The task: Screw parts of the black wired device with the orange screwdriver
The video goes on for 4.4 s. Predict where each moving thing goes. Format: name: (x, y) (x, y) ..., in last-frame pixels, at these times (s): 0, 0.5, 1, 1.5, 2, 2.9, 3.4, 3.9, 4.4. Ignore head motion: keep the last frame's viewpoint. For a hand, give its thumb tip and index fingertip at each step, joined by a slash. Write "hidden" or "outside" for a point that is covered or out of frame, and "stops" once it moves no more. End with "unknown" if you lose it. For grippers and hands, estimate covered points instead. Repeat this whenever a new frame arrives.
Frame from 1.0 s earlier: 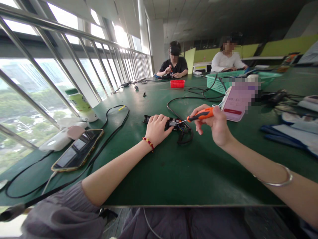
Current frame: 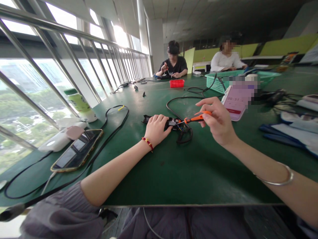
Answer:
right hand: (202, 114)/(197, 111) (200, 117)/(197, 112) (199, 120)/(196, 113) (196, 122)/(193, 114) (195, 122)/(193, 113) (194, 123)/(192, 113) stops

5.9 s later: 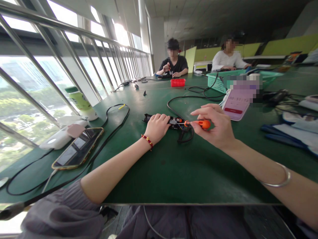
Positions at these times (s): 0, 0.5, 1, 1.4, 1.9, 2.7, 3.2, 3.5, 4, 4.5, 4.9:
orange and black screwdriver: (195, 124) (193, 121) (192, 119) (192, 120) (196, 125) (194, 123) (192, 121) (192, 122) (193, 115) (192, 120) (192, 121)
left hand: (169, 125)/(170, 120) (169, 125)/(170, 119) (170, 125)/(170, 119) (170, 124)/(170, 119) (170, 125)/(170, 119) (170, 126)/(170, 119) (170, 125)/(171, 119) (170, 125)/(171, 119) (171, 125)/(171, 119) (172, 123)/(174, 121) (175, 124)/(178, 119)
right hand: (193, 124)/(192, 117) (193, 124)/(193, 114) (193, 124)/(193, 113) (193, 124)/(193, 112) (194, 123)/(195, 127) (192, 123)/(193, 125) (190, 124)/(190, 115) (189, 125)/(190, 116) (194, 119)/(193, 113) (193, 123)/(189, 116) (193, 125)/(189, 119)

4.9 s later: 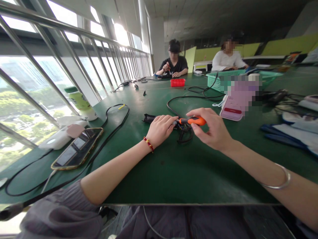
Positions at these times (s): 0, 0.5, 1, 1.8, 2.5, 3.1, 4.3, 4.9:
left hand: (175, 125)/(178, 119) (171, 128)/(171, 117) (169, 127)/(170, 117) (169, 127)/(170, 117) (170, 125)/(170, 118) stops
right hand: (193, 125)/(188, 119) (190, 121)/(190, 118) (192, 123)/(191, 109) (190, 122)/(191, 111) (189, 124)/(189, 113) stops

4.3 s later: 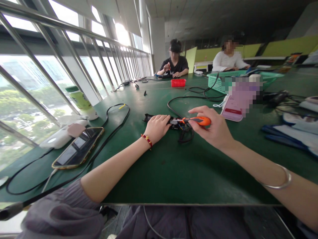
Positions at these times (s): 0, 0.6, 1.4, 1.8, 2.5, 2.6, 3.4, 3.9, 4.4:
right hand: (190, 123)/(190, 114) (189, 124)/(188, 114) (193, 122)/(192, 110) (191, 120)/(192, 114) (192, 123)/(193, 106) (190, 122)/(191, 111) (192, 121)/(194, 107) (191, 121)/(192, 109) (191, 115)/(193, 110)

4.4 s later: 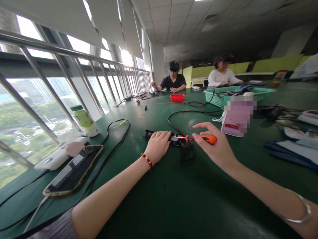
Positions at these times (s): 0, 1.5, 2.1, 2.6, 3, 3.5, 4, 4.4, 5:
orange and black screwdriver: (198, 138) (198, 138) (199, 142) (199, 143) (195, 149) (184, 164) stops
black wired device: (168, 138) (169, 139) (169, 139) (170, 139) (167, 138) (150, 137) (124, 130) (120, 129) (120, 126)
left hand: (170, 141)/(171, 134) (172, 143)/(173, 134) (172, 144)/(172, 134) (172, 142)/(171, 133) (165, 142)/(165, 133) (154, 141)/(147, 141) (130, 134)/(121, 134) (122, 131)/(115, 127) (121, 129)/(118, 125)
right hand: (193, 136)/(194, 129) (195, 141)/(196, 126) (194, 142)/(196, 124) (193, 143)/(195, 127) (188, 153)/(186, 151) (184, 174)/(177, 167) stops

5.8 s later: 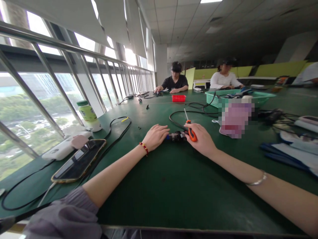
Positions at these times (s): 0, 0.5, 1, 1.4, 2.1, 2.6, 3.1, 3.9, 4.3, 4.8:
orange and black screwdriver: (190, 129) (187, 132) (185, 128) (179, 121) (174, 110) (178, 111) (179, 111) (179, 112) (178, 115) (177, 116)
black wired device: (169, 137) (171, 137) (170, 134) (166, 126) (164, 120) (164, 118) (167, 118) (165, 118) stops
small black screw: (140, 128) (141, 127) (141, 125) hidden hidden (142, 111) (150, 109) (173, 104) hidden hidden
left hand: (167, 132)/(168, 130) (140, 129)/(143, 128) (138, 127)/(141, 127) (140, 118)/(143, 119) (149, 110)/(150, 111) (143, 113)/(145, 114) (149, 110)/(151, 109) (175, 109)/(175, 109) (170, 119)/(170, 120) (169, 118)/(172, 118)
right hand: (188, 136)/(185, 128) (186, 143)/(182, 132) (183, 138)/(180, 129) (178, 128)/(175, 122) (173, 114)/(172, 113) (179, 119)/(175, 112) (179, 116)/(177, 114) (178, 117)/(176, 114) (177, 122)/(174, 116) (176, 122)/(173, 116)

